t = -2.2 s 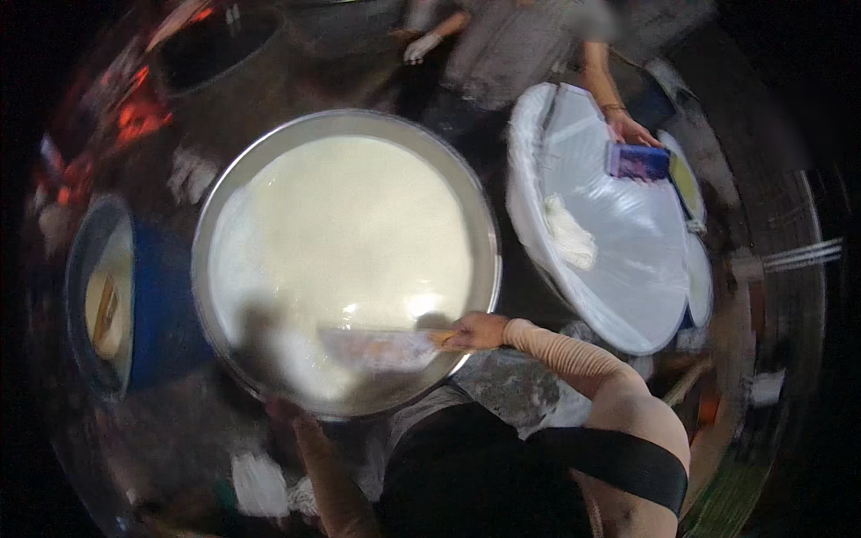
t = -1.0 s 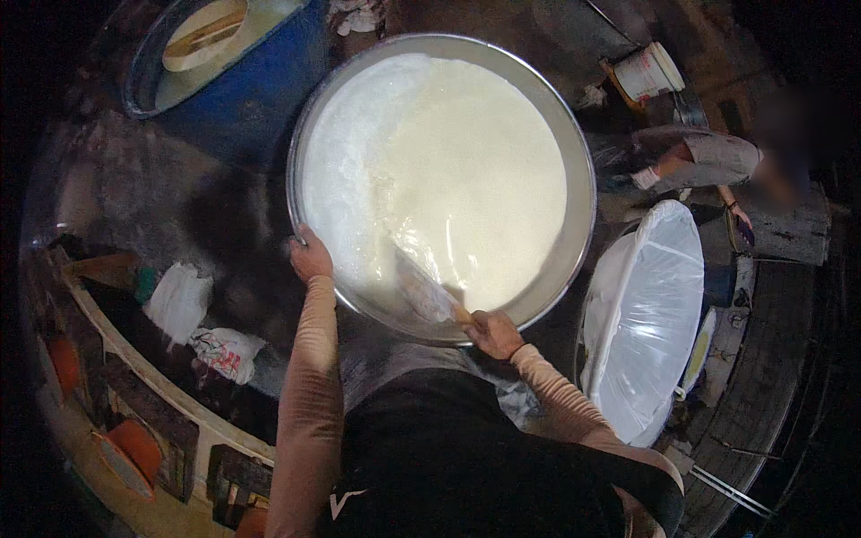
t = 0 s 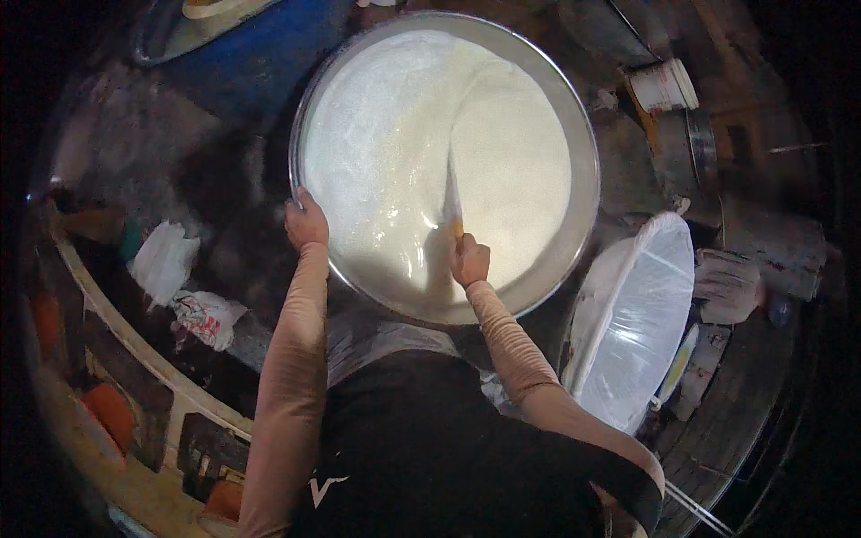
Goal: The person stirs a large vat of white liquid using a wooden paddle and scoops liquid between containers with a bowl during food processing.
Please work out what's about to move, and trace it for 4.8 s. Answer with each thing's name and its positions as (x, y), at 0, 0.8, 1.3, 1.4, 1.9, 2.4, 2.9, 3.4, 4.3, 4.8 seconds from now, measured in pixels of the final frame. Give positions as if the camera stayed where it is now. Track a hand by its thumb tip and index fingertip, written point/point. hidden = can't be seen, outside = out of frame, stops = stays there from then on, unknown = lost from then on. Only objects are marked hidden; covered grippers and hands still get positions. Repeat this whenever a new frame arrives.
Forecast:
wooden paddle with white-coated blade: (453, 199) (541, 194) (487, 173) (464, 186) (426, 281) (538, 156) (448, 216) (432, 275) (459, 207) (409, 284)
left hand: (304, 187)/(299, 200) (282, 197)/(279, 211) (293, 191)/(288, 208) (296, 189)/(291, 202) (296, 189)/(292, 203) (282, 198)/(286, 217) (301, 188)/(298, 204) (287, 197)/(285, 214) (328, 250)/(324, 244) (268, 341)/(273, 334)
right hand: (452, 242)/(461, 246) (533, 248)/(530, 260) (479, 205)/(483, 220) (458, 224)/(465, 237) (473, 319)/(474, 318) (533, 194)/(532, 207) (446, 257)/(455, 266) (500, 316)/(497, 312) (461, 241)/(469, 243) (443, 297)/(444, 283)

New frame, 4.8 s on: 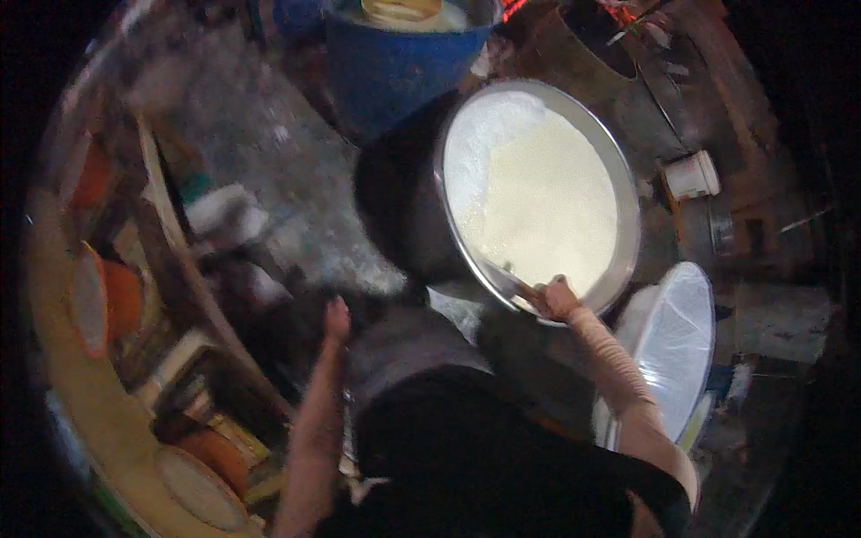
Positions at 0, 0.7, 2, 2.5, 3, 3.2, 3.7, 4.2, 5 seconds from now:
wooden paddle with white-coated blade: (509, 282) (389, 125) (361, 2) (363, 13) (367, 2) (364, 3) (354, 2) outside (315, 8)
round tan scoop bowl with wooden crossbar handle: (401, 9) (401, 9) (449, 30) (453, 60) (432, 57) (432, 48) (456, 12) (550, 82) (578, 229)
left hand: (342, 301)/(348, 298) (394, 173)/(415, 188) (377, 19)/(366, 29) (376, 26)/(369, 35) (379, 18)/(375, 27) (376, 21)/(370, 31) (370, 27)/(362, 40) (359, 35)/(350, 31) (329, 27)/(322, 40)
right hand: (533, 299)/(535, 291) (407, 204)/(421, 195) (452, 40)/(453, 37) (445, 72)/(450, 77) (433, 58)/(441, 59) (429, 52)/(438, 54) (458, 5)/(469, 13) (551, 86)/(563, 96) (568, 247)/(575, 250)

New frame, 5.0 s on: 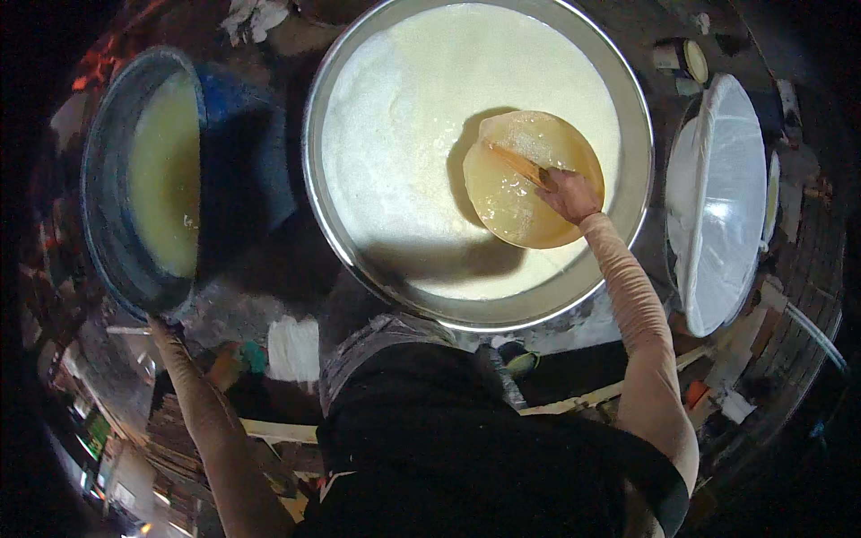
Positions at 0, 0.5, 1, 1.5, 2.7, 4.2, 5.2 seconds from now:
wooden paddle with white-coated blade: (131, 330) (135, 335) (134, 326) (128, 337) (146, 310) (138, 316) (157, 315)
round tan scoop bowl with wooden crossbar handle: (534, 179) (535, 177) (551, 183) (560, 205) (160, 145) (164, 201) (449, 144)
left hand: (150, 311)/(161, 307) (156, 303)/(167, 307) (154, 303)/(158, 294) (175, 292)/(160, 290) (167, 294)/(180, 289) (159, 301)/(168, 294) (210, 265)/(192, 265)
right hand: (538, 193)/(546, 180) (542, 189)/(552, 176) (552, 191)/(561, 172) (556, 202)/(571, 189) (158, 147)/(154, 135) (157, 215)/(163, 194) (465, 162)/(484, 141)

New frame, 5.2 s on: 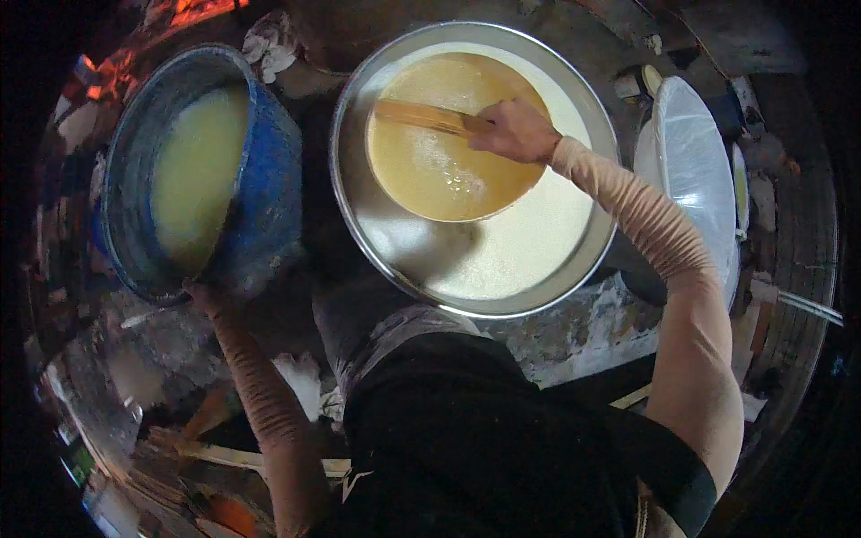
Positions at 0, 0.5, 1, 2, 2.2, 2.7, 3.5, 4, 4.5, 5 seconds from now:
wooden paddle with white-coated blade: (155, 313) (151, 326) (156, 303) (157, 304) (182, 295) (169, 295) (157, 300) (239, 348) (642, 237) (625, 252)
round tan scoop bowl with wooden crossbar handle: (457, 137) (498, 154) (532, 166) (599, 226) (621, 246) (381, 128) (180, 195) stops
left hand: (216, 273)/(197, 271) (204, 295)/(191, 291) (195, 286)/(198, 281) (189, 270)/(205, 274) (197, 267)/(212, 271) (207, 262)/(212, 268) (201, 258)/(210, 266) (327, 363)/(312, 359) (578, 329)/(563, 304) (662, 516)/(685, 499)
right hand: (473, 142)/(485, 131) (517, 164)/(522, 154) (543, 171)/(551, 160) (587, 222)/(593, 204) (604, 233)/(608, 213) (425, 149)/(427, 107) (184, 257)/(180, 236) (365, 394)/(351, 366) (596, 357)/(581, 333) (605, 306)/(593, 309)

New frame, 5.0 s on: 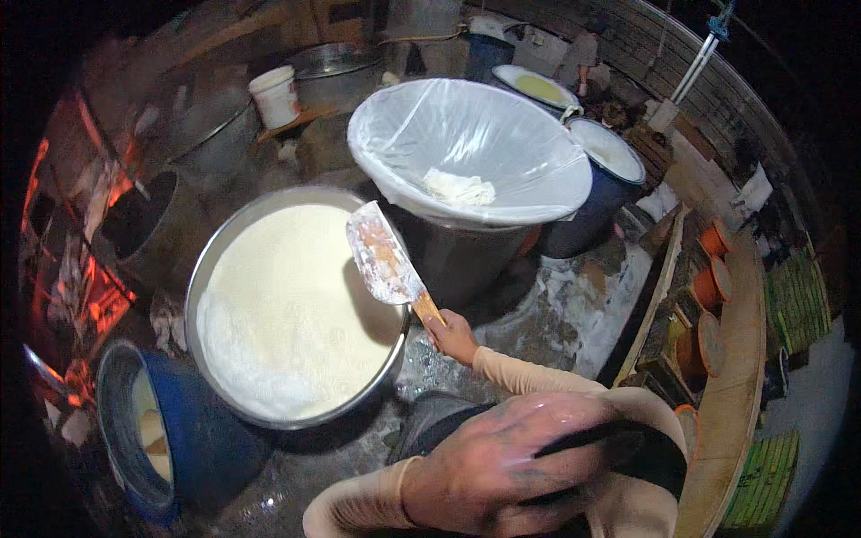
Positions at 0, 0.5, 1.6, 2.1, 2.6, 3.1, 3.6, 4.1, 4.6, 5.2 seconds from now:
wooden paddle with white-coated blade: (390, 265) (292, 232) (274, 253) (314, 306) (369, 325) (277, 249) (311, 308) (369, 329) (278, 244) (345, 313)
left hand: (586, 494)/(608, 435) (616, 388)/(622, 316) (396, 192)/(400, 189) (422, 284)/(423, 298) (386, 319)/(385, 309) (324, 459)/(328, 452) (322, 432)/(320, 435) (326, 432)/(327, 434) (329, 443)/(330, 446) (322, 426)/(323, 428)
right hand: (424, 317)/(425, 328) (364, 266)/(369, 276) (305, 261)/(313, 259) (346, 306)/(354, 301) (398, 286)/(408, 278) (307, 256)/(316, 255) (341, 306)/(349, 302) (399, 290)/(401, 290) (310, 250)/(319, 248) (370, 306)/(375, 301)

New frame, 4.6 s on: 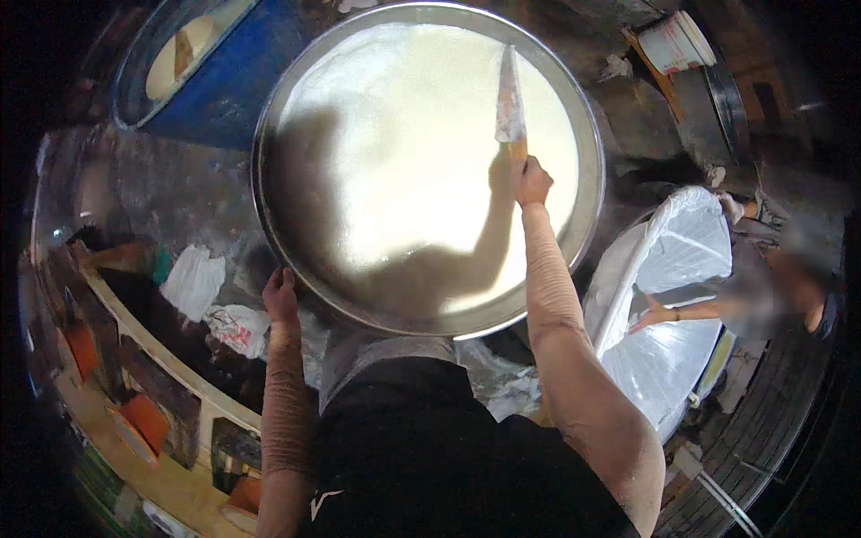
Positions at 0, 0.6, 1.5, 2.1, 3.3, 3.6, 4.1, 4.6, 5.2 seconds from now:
wooden paddle with white-coated blade: (511, 110) (448, 231) (499, 105) (439, 229) (464, 153) (439, 232) (461, 242) (479, 126) (432, 281)
left hand: (285, 271)/(284, 266) (300, 256)/(300, 252) (286, 270)/(282, 266) (298, 259)/(296, 255) (291, 263)/(292, 260) (300, 256)/(299, 253) (288, 269)/(284, 264) (286, 268)/(285, 263) (298, 258)/(301, 256)
right hand: (516, 160)/(522, 169) (465, 263)/(472, 266) (512, 156)/(517, 167) (461, 267)/(472, 269) (474, 187)/(482, 194) (463, 273)/(472, 273) (522, 303)/(524, 310) (488, 161)/(496, 168) (472, 317)/(478, 315)

